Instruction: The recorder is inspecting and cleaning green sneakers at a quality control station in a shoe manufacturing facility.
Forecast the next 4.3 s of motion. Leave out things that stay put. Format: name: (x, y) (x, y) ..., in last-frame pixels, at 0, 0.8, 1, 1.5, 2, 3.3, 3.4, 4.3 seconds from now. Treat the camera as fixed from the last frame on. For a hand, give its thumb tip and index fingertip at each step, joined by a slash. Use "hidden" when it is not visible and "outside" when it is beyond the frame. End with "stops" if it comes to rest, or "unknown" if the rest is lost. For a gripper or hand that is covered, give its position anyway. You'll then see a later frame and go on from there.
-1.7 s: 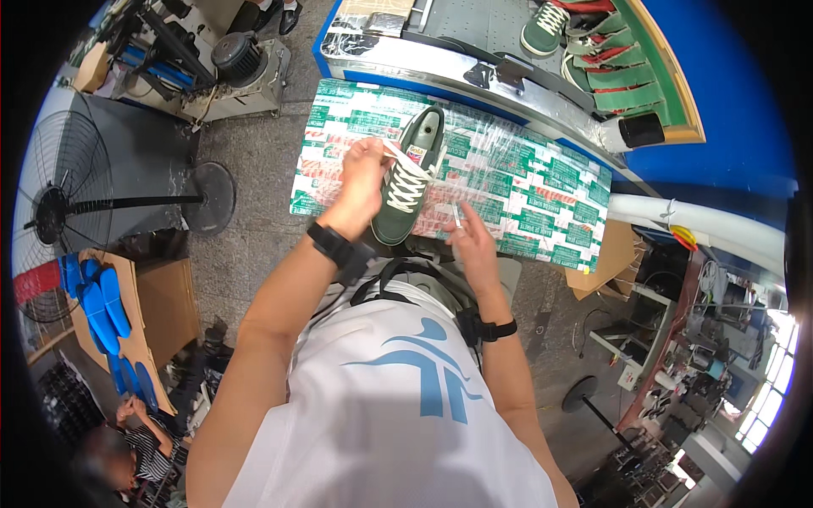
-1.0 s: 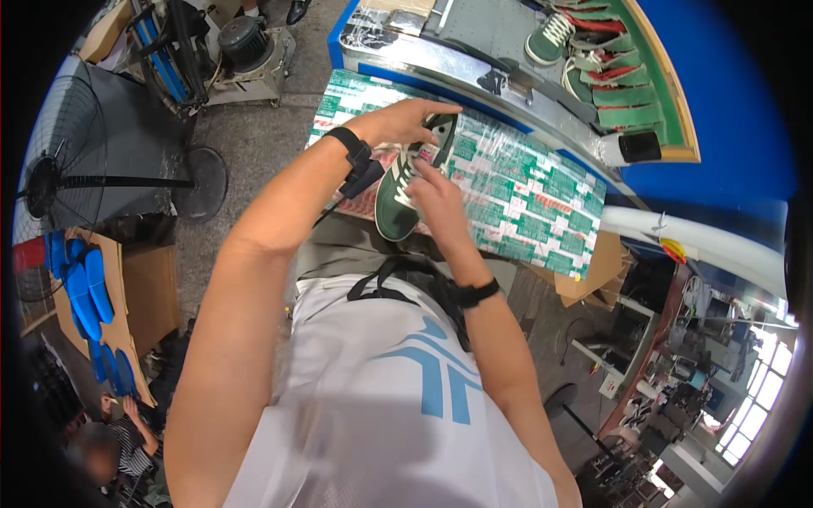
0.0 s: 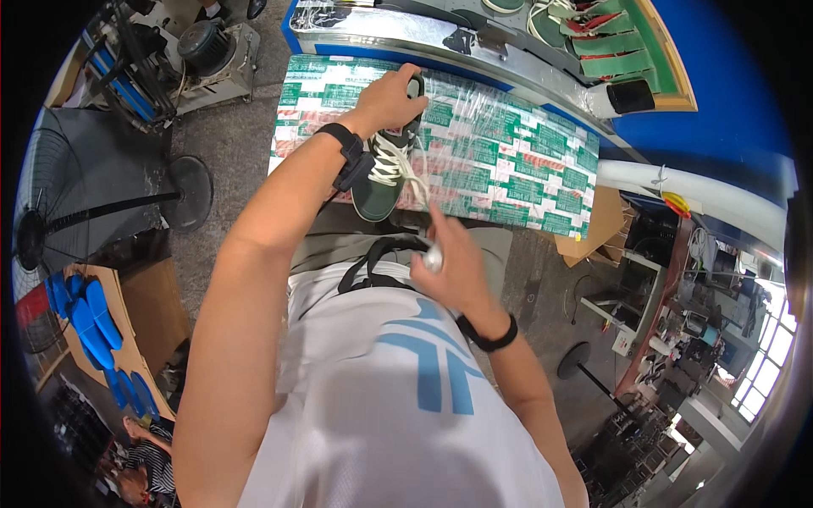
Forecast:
green sneaker with white laces: (387, 159) (390, 158) (386, 156) (391, 144) (340, 80) outside outside hidden
green sneaker with white laces: (503, 5) (503, 5) (503, 5) (503, 5) (503, 5) outside (450, 5) (387, 145)
small white cleaning pad: (433, 258) (416, 235) (399, 213) (444, 178) (477, 154) (470, 159) (470, 157) (455, 216)
left hand: (426, 102)/(418, 70) (421, 101)/(405, 75) (420, 99)/(404, 74) (413, 140)/(382, 103) (337, 88)/(319, 63) outside (424, 24)/outside (360, 100)/(363, 101)
right hand: (412, 266)/(431, 207) (391, 239)/(411, 184) (387, 209)/(410, 154) (381, 187)/(401, 164) (466, 146)/(488, 127) (463, 153)/(479, 145) (464, 152)/(479, 142) (471, 186)/(437, 180)

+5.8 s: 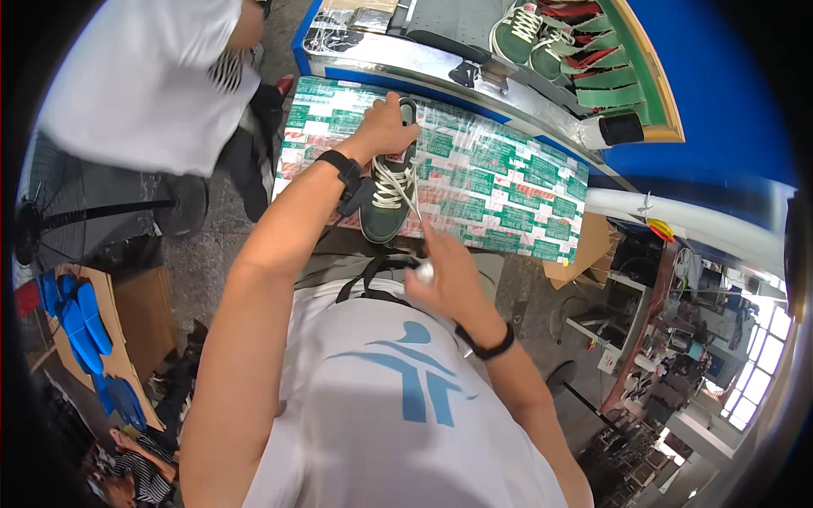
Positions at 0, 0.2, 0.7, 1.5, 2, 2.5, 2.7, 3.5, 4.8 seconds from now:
green sneaker with white laces: (390, 179) (390, 180) (389, 175) (388, 178) (384, 165) (347, 25) outside outside hidden
green sneaker with white laces: (516, 34) (516, 34) (516, 34) (516, 34) (516, 34) (516, 34) (516, 34) (507, 16) (401, 167)
small white cleaning pad: (424, 272) (420, 256) (393, 233) (414, 264) (448, 227) (472, 201) (474, 202) (472, 203) (402, 226)
left hand: (414, 128)/(390, 99) (415, 129)/(391, 100) (415, 126)/(390, 99) (411, 128)/(387, 96) (407, 183)/(379, 145) (335, 43)/(342, 11) outside (500, 1)/(489, 5) (335, 117)/(323, 107)
right hand: (409, 274)/(425, 213) (402, 258)/(423, 199) (374, 234)/(398, 180) (398, 261)/(419, 210) (386, 215)/(412, 179) (469, 197)/(489, 180) (472, 195)/(487, 182) (470, 195)/(484, 185) (388, 230)/(423, 171)

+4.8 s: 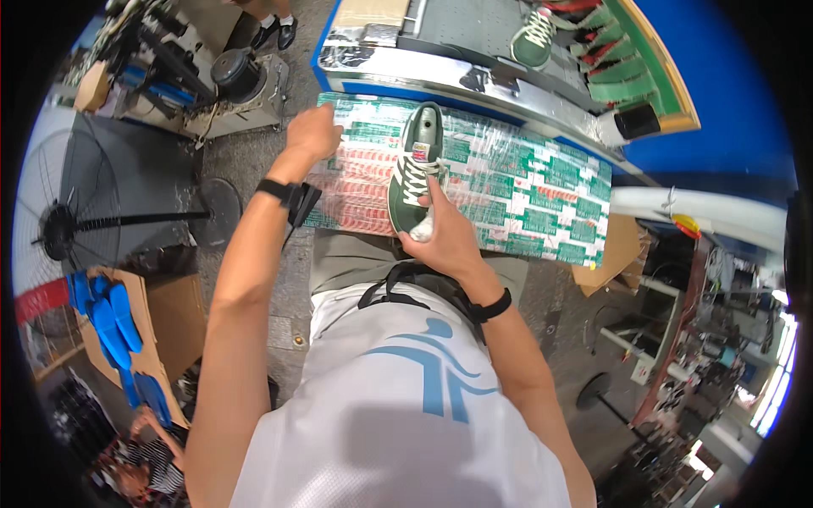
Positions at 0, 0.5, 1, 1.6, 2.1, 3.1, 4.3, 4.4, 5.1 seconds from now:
green sneaker with white laces: (415, 171) (416, 173) (424, 178) (419, 181) (421, 176) (417, 180) (398, 7) (397, 3) outside
green sneaker with white laces: (535, 38) (535, 38) (535, 38) (535, 38) (535, 38) (535, 38) (535, 38) (535, 38) (512, 28)
small white cleaning pad: (422, 230) (416, 192) (439, 210) (431, 225) (390, 238) (424, 230) (487, 193) (487, 192) (476, 195)
left hand: (354, 129)/(343, 120) (436, 142)/(428, 105) (456, 139)/(424, 106) (444, 133)/(421, 103) (443, 133)/(418, 107) (442, 132)/(418, 106) (372, 30)/outside (373, 18)/outside (507, 30)/(497, 22)
right hand: (408, 234)/(440, 176) (387, 203)/(410, 166) (419, 212)/(445, 170) (418, 231)/(440, 176) (370, 245)/(386, 202) (417, 231)/(436, 179) (480, 190)/(495, 176) (480, 190)/(495, 177) (471, 191)/(487, 182)

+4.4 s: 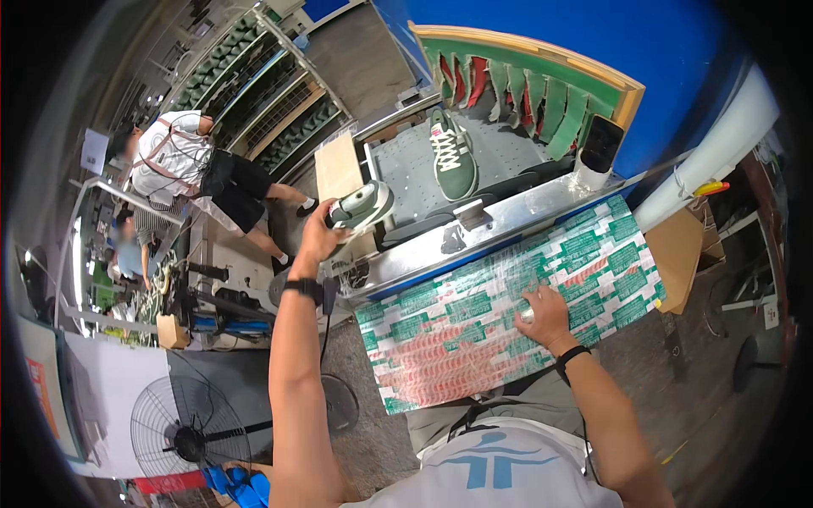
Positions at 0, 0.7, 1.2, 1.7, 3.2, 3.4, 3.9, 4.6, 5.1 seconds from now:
green sneaker with white laces: (451, 155) (454, 154) (435, 242) (477, 347) (423, 387) (429, 387) (420, 400) (410, 410) (395, 419)
small white cleaning pad: (527, 312) (518, 324) (514, 318) hidden (473, 393) (487, 366) (493, 383) (466, 390) (505, 385)
left hand: (350, 234)/(336, 202) (454, 154)/(443, 150) (403, 256)/(399, 250) (466, 350)/(448, 336) (472, 300)/(446, 269) (479, 296)/(444, 271) stops
right hand: (520, 314)/(526, 295) (512, 322)/(521, 306) (509, 320)/(518, 303) (512, 316)/(526, 290) (457, 412)/(455, 371) (479, 372)/(483, 327) (485, 389)/(479, 344) (456, 403)/(455, 362) (493, 390)/(485, 345)

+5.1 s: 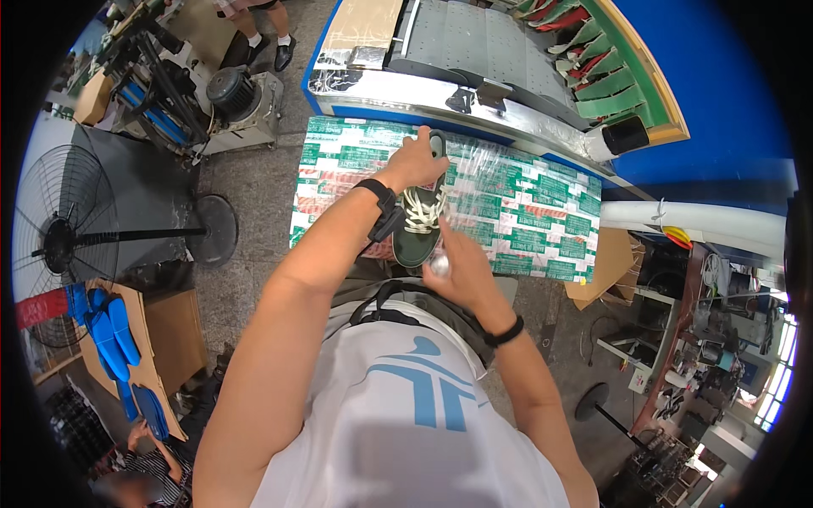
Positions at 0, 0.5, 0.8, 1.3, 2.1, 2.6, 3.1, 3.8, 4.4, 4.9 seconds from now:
green sneaker with white laces: (420, 206) (466, 150) (443, 153) (392, 6) hidden hidden hidden hidden hidden hidden
small white cleaning pad: (440, 264) (488, 227) (494, 221) (491, 222) (502, 215) (510, 214) (511, 223) stops
left hand: (445, 163)/(421, 131) (447, 200)/(411, 154) (404, 192)/(394, 167) (368, 32)/outside (314, 202)/(303, 210) (320, 182)/(322, 200) (308, 173)/(315, 193) (303, 173)/(306, 195) stops
right hand: (423, 264)/(440, 212) (478, 222)/(511, 192) (488, 214)/(506, 196) (487, 217)/(501, 204) (497, 209)/(508, 195) (503, 211)/(518, 205) (506, 216)/(514, 220) stops

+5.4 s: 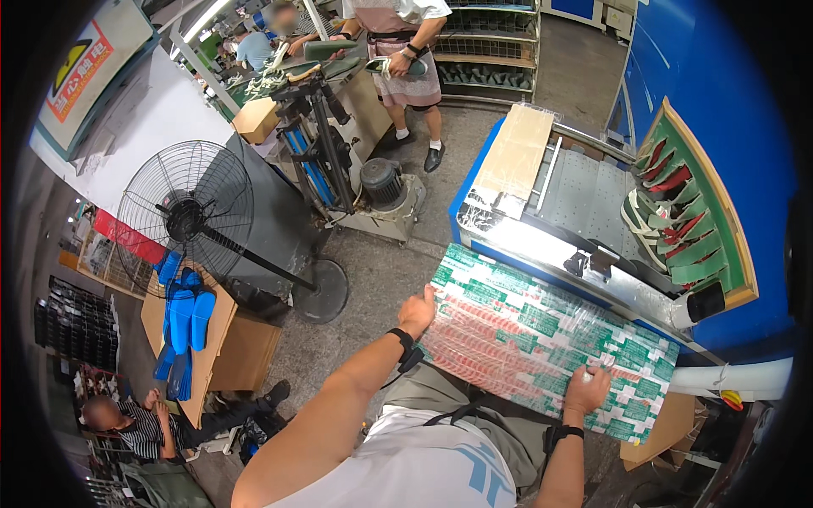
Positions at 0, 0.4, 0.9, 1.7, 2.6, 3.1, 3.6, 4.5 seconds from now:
green sneaker with white laces: (645, 229) (645, 229) (645, 229) (645, 229) (633, 230) (610, 282) (511, 341) (509, 342)
small white cleaning pad: (587, 377) (587, 377) (588, 377) (576, 376) (568, 382) (571, 374) (582, 373) (516, 391)
left hand: (430, 286)/(425, 301) (430, 286)/(426, 301) (430, 285)/(427, 302) (481, 293)/(483, 274) (607, 229)/(623, 209) (585, 262)/(618, 261) (490, 336)/(496, 310) (505, 338)/(497, 339)
right hand: (584, 369)/(591, 373) (584, 369)/(591, 373) (584, 369)/(591, 373) (574, 370)/(584, 374) (566, 374)/(576, 378) (569, 369)/(580, 372) (578, 364)/(587, 367) (502, 386)/(546, 358)

